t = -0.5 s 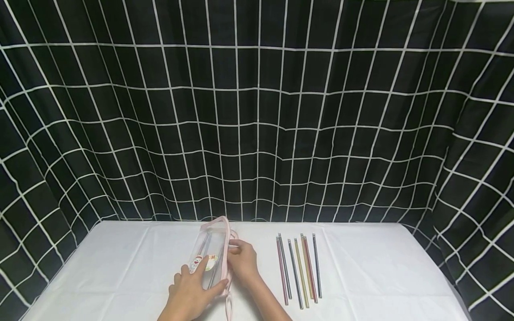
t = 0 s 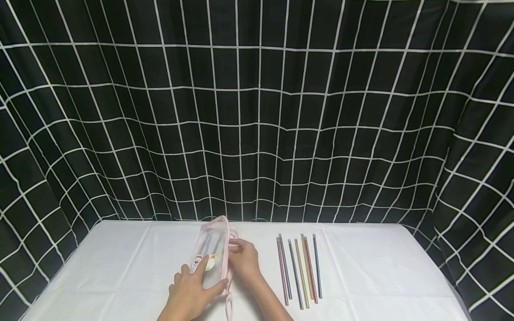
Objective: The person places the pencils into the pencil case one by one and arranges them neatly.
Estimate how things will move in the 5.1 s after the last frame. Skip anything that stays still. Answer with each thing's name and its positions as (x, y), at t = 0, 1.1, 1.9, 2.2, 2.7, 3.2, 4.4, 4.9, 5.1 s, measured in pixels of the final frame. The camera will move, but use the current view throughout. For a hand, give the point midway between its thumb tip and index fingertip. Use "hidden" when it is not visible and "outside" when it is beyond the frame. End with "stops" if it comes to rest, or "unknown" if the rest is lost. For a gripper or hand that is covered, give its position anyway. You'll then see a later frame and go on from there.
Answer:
red pencil: (282, 271) (282, 271) (282, 271) (282, 271) (282, 271) (280, 273) (272, 273) (270, 274) (268, 274)
right hand: (241, 238) (257, 235) (275, 228) (284, 226) (289, 228) (286, 232) (276, 243) stops

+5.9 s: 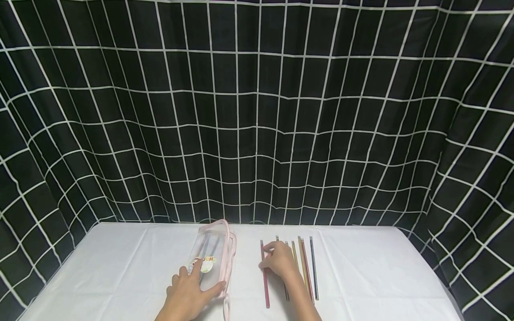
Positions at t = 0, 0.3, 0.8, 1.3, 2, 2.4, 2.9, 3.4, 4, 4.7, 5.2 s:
red pencil: (264, 274) (264, 274) (262, 272) (257, 269) (246, 265) (242, 263) (237, 259) (231, 258) (226, 258) (219, 262) (216, 263)
right hand: (273, 247) (274, 247) (273, 245) (269, 242) (260, 240) (256, 237) (252, 233) (248, 233) (244, 236) (241, 238) (239, 237)

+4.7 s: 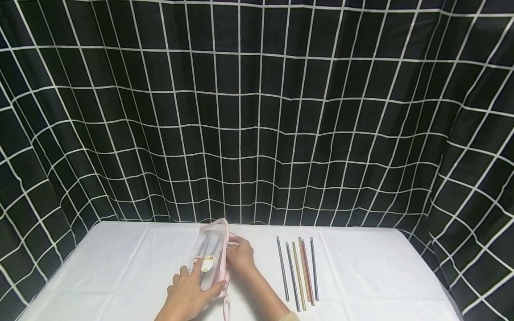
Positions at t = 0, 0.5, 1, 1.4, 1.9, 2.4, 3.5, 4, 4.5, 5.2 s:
dark grey pencil: (283, 268) (283, 268) (283, 268) (283, 268) (283, 268) (283, 268) (279, 272) (272, 271) stops
right hand: (241, 238) (240, 237) (247, 239) (256, 240) (271, 236) (279, 235) (284, 237) (281, 244) stops

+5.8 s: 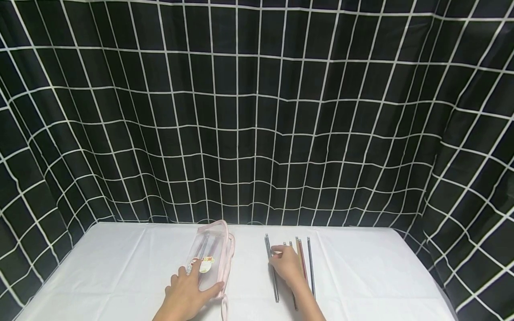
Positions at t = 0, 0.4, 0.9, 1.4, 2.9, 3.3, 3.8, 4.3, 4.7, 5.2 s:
dark grey pencil: (271, 267) (270, 263) (268, 259) (265, 259) (239, 259) (233, 257) (228, 255) (223, 257) (218, 260) (215, 262)
right hand: (283, 245) (282, 241) (281, 237) (279, 237) (255, 235) (249, 235) (246, 235) (241, 237) (240, 239) (238, 240)

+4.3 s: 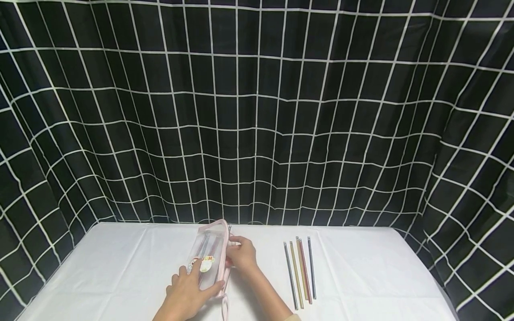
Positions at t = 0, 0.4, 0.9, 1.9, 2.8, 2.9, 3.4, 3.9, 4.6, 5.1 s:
right hand: (242, 237) (240, 239) (238, 240) (246, 241) (265, 237) (268, 236) (276, 237) (283, 236) (292, 238) (292, 240)

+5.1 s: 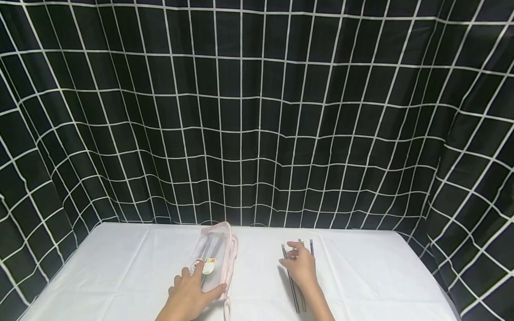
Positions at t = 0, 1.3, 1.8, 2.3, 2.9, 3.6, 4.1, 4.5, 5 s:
blue-grey pencil: (290, 278) (282, 282) (279, 283) (277, 280) (276, 274) (269, 269) (258, 265) (249, 264) (240, 262)
right hand: (294, 242) (287, 254) (289, 255) (289, 251) (288, 246) (280, 243) (270, 239) (263, 238) (257, 235)

